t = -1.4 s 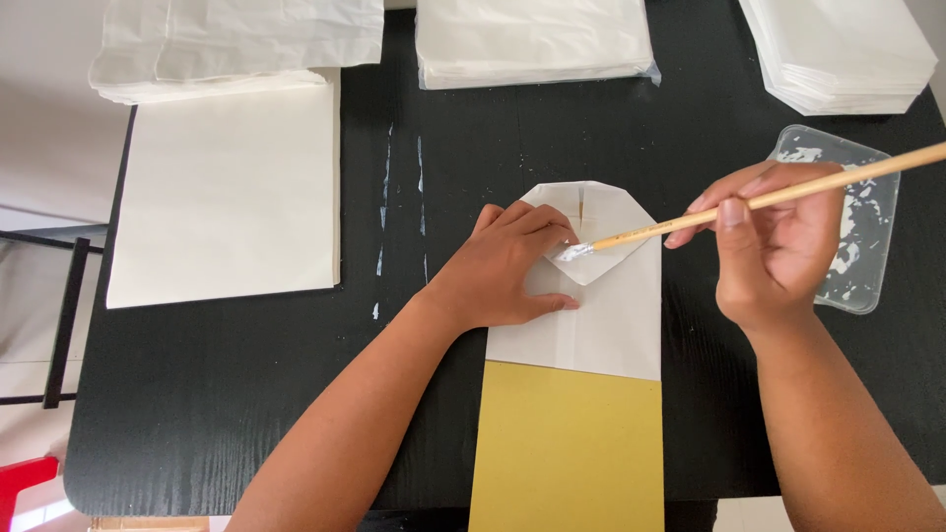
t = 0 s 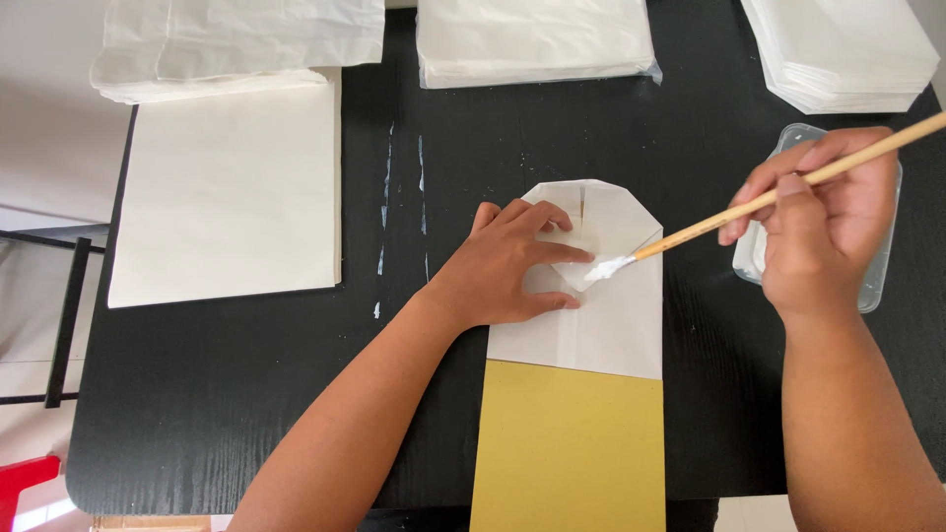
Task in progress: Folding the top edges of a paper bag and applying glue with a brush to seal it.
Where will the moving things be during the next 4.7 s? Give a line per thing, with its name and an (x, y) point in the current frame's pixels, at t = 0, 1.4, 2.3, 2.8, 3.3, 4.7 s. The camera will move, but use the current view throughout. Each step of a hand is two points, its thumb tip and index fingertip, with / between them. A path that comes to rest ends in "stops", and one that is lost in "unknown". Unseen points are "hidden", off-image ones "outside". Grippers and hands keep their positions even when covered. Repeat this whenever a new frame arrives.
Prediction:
wooden glue brush: (772, 197) (803, 178) (927, 167) outside outside (881, 189)
left hand: (577, 304)/(587, 264) (578, 305)/(587, 263) (576, 330)/(589, 254) (572, 326)/(583, 243) (561, 300)/(573, 227) (545, 254)/(560, 204)

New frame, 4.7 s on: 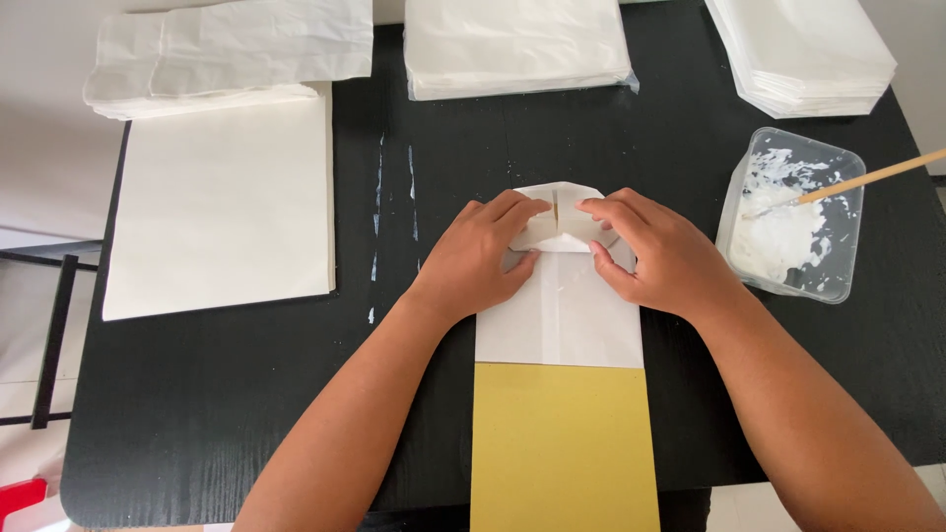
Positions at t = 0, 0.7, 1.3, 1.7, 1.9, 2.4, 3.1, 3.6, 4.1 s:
left hand: (535, 255)/(548, 207) (526, 247)/(537, 205) (521, 246)/(535, 211) (521, 244)/(536, 212) (520, 244)/(532, 221) (539, 261)/(545, 233) (555, 275)/(552, 229) (538, 275)/(548, 228) (519, 270)/(549, 224)
right hand: (596, 247)/(583, 216) (589, 252)/(584, 196) (585, 240)/(575, 208) (560, 264)/(539, 240) (573, 249)/(553, 218) (590, 245)/(570, 217) (606, 263)/(600, 255) (613, 280)/(598, 263) (582, 332)/(561, 280)

